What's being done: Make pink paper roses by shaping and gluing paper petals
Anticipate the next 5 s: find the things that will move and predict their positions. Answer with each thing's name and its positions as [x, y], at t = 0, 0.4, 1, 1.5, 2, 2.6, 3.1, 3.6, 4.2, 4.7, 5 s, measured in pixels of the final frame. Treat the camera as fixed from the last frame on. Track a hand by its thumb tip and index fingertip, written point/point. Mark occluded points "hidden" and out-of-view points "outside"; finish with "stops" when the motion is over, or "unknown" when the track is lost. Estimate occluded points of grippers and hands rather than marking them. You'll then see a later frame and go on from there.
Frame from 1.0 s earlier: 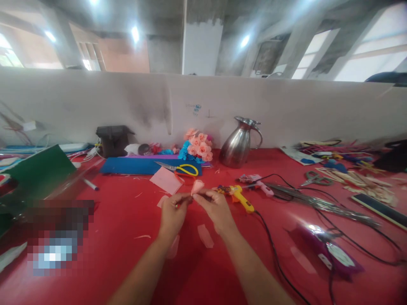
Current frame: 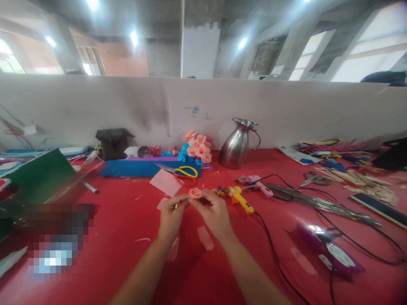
pink paper rose on a stem: [195, 193] [194, 191] [194, 194] [193, 191] [194, 189] [194, 187] [186, 183] [181, 184] stops
yellow hot glue gun: [238, 196] [238, 196] [238, 196] [238, 196] [238, 196] [238, 196] [235, 195] [230, 194] [220, 191] [207, 196] [203, 198]
left hand: [191, 200]/[192, 195] [190, 200]/[191, 194] [188, 202]/[191, 197] [191, 201]/[192, 197] [191, 200]/[191, 195] [193, 199]/[194, 197] [186, 196]/[186, 196] [180, 195]/[180, 195] [181, 195]/[183, 195] [181, 195]/[179, 197] [181, 195]/[179, 196]
right hand: [192, 199]/[191, 199] [193, 199]/[190, 197] [191, 202]/[190, 199] [193, 201]/[192, 201] [192, 202]/[193, 199] [194, 198]/[190, 197] [240, 202]/[239, 197] unknown

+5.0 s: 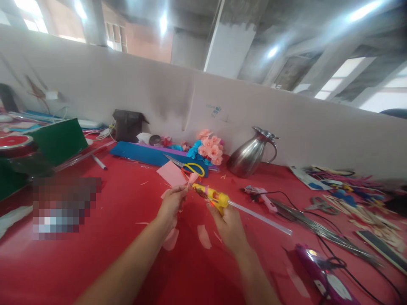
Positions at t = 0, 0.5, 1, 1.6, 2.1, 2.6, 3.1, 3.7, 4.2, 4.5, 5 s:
pink paper rose on a stem: [192, 179] [193, 180] [194, 180] [191, 179] [193, 179] [196, 177] [195, 192] [180, 166] [178, 165] [180, 167] [182, 170]
yellow hot glue gun: [216, 198] [218, 197] [218, 198] [219, 199] [221, 198] [234, 194] [236, 196] [238, 206] stops
pink paper petal: [170, 239] [170, 239] [170, 239] [170, 239] [170, 239] [170, 239] [170, 239] [170, 239] [171, 234] [195, 207] [192, 215]
left hand: [190, 190]/[187, 191] [190, 190]/[188, 192] [190, 190]/[189, 192] [187, 188]/[187, 190] [188, 188]/[188, 191] [192, 187]/[191, 189] [197, 195]/[197, 191] [178, 177]/[178, 178] [177, 178]/[177, 179] [180, 180]/[179, 181] [180, 182]/[178, 183]
right hand: [210, 203]/[208, 200] [210, 203]/[208, 200] [212, 202]/[210, 201] [211, 203]/[210, 199] [214, 202]/[212, 202] [227, 196]/[225, 200] [232, 198]/[235, 207] [179, 225]/[177, 222] [178, 229]/[175, 230] [197, 209]/[200, 212] [199, 212]/[195, 210]

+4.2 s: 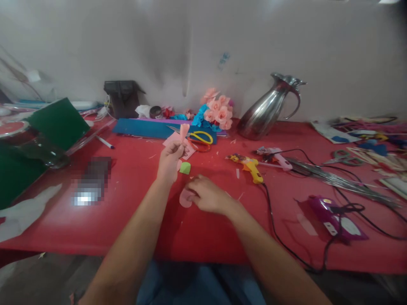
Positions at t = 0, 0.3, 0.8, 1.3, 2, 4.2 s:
pink paper rose on a stem: [184, 132] [187, 135] [189, 138] [188, 143] [187, 150] [195, 155]
pink paper petal: [186, 197] [208, 173] [205, 180] stops
pink paper petal: hidden [191, 169] [191, 169] [193, 167] [206, 156] [203, 161]
right hand: [193, 193]/[190, 194] [209, 174]/[212, 177] [211, 177]/[207, 176] [198, 170]/[193, 171] [210, 160]/[210, 163] [206, 164]/[201, 165]

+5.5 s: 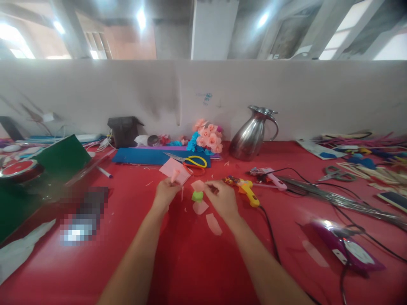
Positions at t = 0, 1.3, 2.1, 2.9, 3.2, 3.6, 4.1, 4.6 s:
pink paper rose on a stem: [176, 175] [182, 176] [186, 180] [178, 176] [180, 176] stops
yellow hot glue gun: [246, 189] [246, 189] [246, 189] [244, 187] [244, 188] [227, 181] [201, 191] [200, 192]
pink paper petal: [198, 186] [193, 188] [195, 189] [189, 189] stops
left hand: [183, 187]/[181, 185] [194, 185]/[191, 186] [200, 188]/[199, 189] [188, 185]/[186, 186] [182, 188]/[180, 189] [180, 191]/[181, 190] [178, 193]/[181, 191] [178, 194]/[182, 192]
right hand: [206, 186]/[203, 187] [194, 190]/[195, 190] [198, 194]/[200, 188] [242, 189]/[246, 187] [245, 194]/[247, 192] [222, 191]/[224, 185] [202, 197]/[202, 190] [202, 198]/[201, 190]

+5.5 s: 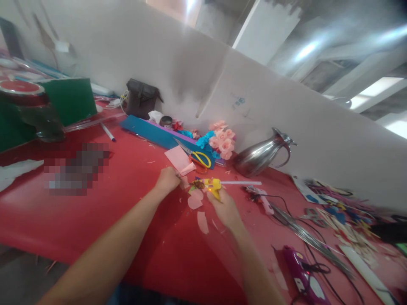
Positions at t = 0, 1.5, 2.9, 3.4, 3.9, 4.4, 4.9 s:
pink paper rose on a stem: [188, 169] [207, 164] [213, 178] [213, 179] [213, 179] [213, 178] [213, 175]
yellow hot glue gun: [212, 186] [252, 199] stops
pink paper petal: [184, 182] [207, 176] [201, 180] [201, 181] hidden hidden hidden
left hand: [180, 184]/[182, 183] [203, 172]/[199, 177] [206, 186]/[204, 185] [208, 187]/[205, 188] [209, 187]/[205, 186] stops
right hand: [210, 191]/[210, 188] [227, 178]/[220, 176] [224, 178]/[215, 177] [223, 177]/[215, 176] [222, 177]/[214, 175] [229, 177]/[219, 175] [213, 182]/[208, 181]

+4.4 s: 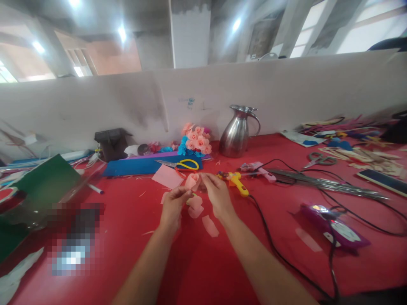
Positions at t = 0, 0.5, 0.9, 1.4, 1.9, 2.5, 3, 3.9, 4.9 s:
right hand: [203, 174]/[197, 176] [192, 187]/[189, 187] [191, 189]/[188, 186] [190, 190]/[191, 189] [195, 181]/[194, 181] [192, 188]/[191, 185] stops

